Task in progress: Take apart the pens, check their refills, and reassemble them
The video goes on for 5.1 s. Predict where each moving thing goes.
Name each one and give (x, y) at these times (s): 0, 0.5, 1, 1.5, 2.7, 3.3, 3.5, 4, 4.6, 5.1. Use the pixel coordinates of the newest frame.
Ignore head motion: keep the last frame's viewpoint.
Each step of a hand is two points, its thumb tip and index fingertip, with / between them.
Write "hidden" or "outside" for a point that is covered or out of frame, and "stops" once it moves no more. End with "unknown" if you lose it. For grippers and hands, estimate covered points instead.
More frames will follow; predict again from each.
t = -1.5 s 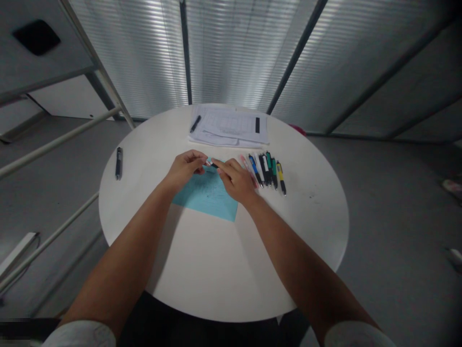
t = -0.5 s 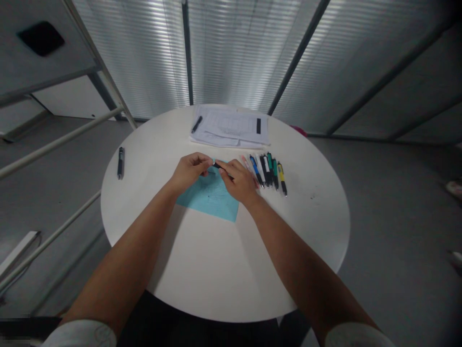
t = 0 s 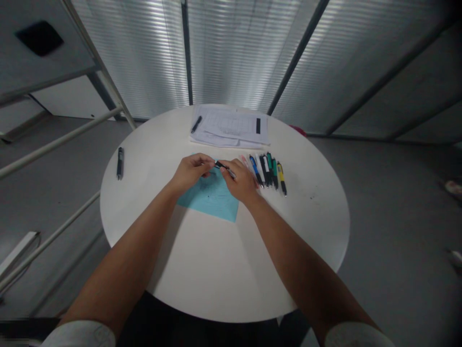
white pen with black grip: (225, 169) (234, 164) (230, 171) (231, 165) (227, 169) (224, 170) (224, 169) (225, 171) (236, 164) (231, 168)
thin pen refill: hidden (219, 168) (217, 165) (217, 156) (204, 156) (203, 156) (202, 156) (202, 155) (232, 155) (222, 159)
left hand: (215, 164)/(213, 161) (199, 157)/(200, 153) (196, 157)/(197, 153) (203, 159)/(205, 157) (208, 151)/(209, 156) (207, 151)/(207, 156) (204, 150)/(206, 155) (207, 153)/(207, 158) (212, 171)/(212, 165) (205, 172)/(211, 171)
right hand: (222, 169)/(217, 162) (231, 164)/(229, 157) (229, 171)/(225, 169) (230, 165)/(223, 161) (220, 168)/(217, 159) (218, 170)/(214, 155) (219, 170)/(214, 155) (218, 171)/(215, 162) (230, 162)/(227, 162) (224, 165)/(224, 164)

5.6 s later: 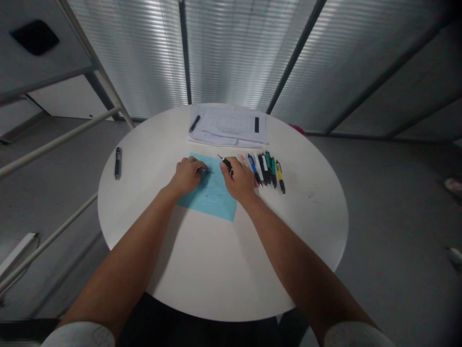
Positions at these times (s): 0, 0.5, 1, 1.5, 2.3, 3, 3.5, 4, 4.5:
thin pen refill: (220, 157) (218, 161) (216, 165) (217, 165) (206, 162) (206, 162) (207, 165) hidden hidden
left hand: (201, 171)/(209, 170) (199, 170)/(207, 168) (208, 172)/(209, 172) (207, 160)/(208, 161) (210, 163)/(209, 161) (210, 163)/(208, 161) (212, 166)/(211, 164) (214, 164)/(212, 168) (213, 161)/(212, 164)

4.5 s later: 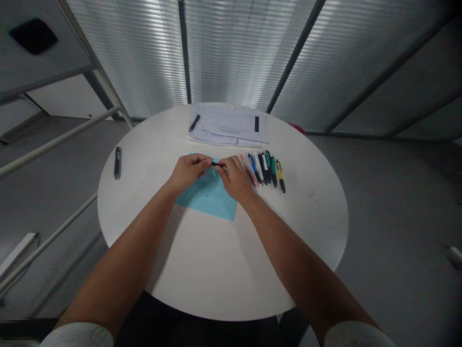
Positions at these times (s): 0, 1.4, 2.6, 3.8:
left hand: (213, 161)/(212, 163) (194, 170)/(197, 167) (203, 165)/(202, 167) (208, 158)/(208, 159)

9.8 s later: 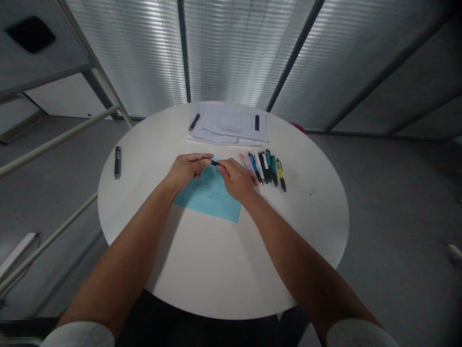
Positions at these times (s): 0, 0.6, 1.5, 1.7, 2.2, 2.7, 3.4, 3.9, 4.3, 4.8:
white pen with black grip: (219, 165) (222, 167) (220, 167) (217, 164) (219, 166) (217, 165) (233, 158) stops
left hand: (212, 162)/(214, 157) (211, 161)/(213, 156) (209, 156)/(211, 154) (208, 156)/(211, 153) (207, 155)/(209, 152) (207, 153)/(208, 153) (215, 164)/(213, 162) stops
right hand: (219, 167)/(215, 167) (216, 169)/(215, 163) (215, 168)/(217, 162) (219, 166)/(216, 168) (217, 168)/(217, 166) (217, 167)/(217, 168) (258, 146)/(236, 149) (252, 147)/(243, 155) (258, 146)/(242, 155) (260, 142)/(240, 151)

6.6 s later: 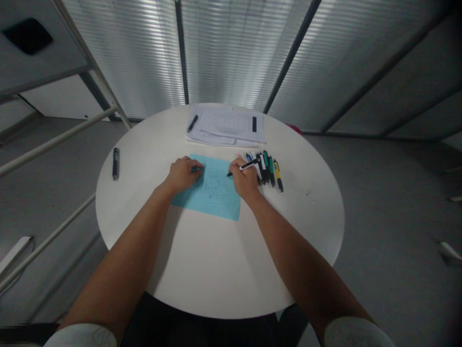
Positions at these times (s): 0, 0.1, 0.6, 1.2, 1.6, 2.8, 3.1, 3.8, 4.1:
white pen with black grip: (243, 168) (246, 165) (248, 164) (246, 162) (249, 166) (238, 180) (239, 178) (250, 157) (242, 150)
right hand: (229, 165)/(233, 170) (234, 161)/(235, 169) (240, 158)/(234, 170) (239, 157)/(235, 170) (239, 158)/(235, 164) (234, 153)/(237, 153) (237, 153)/(235, 152) (242, 157)/(245, 149) (241, 169)/(235, 149)

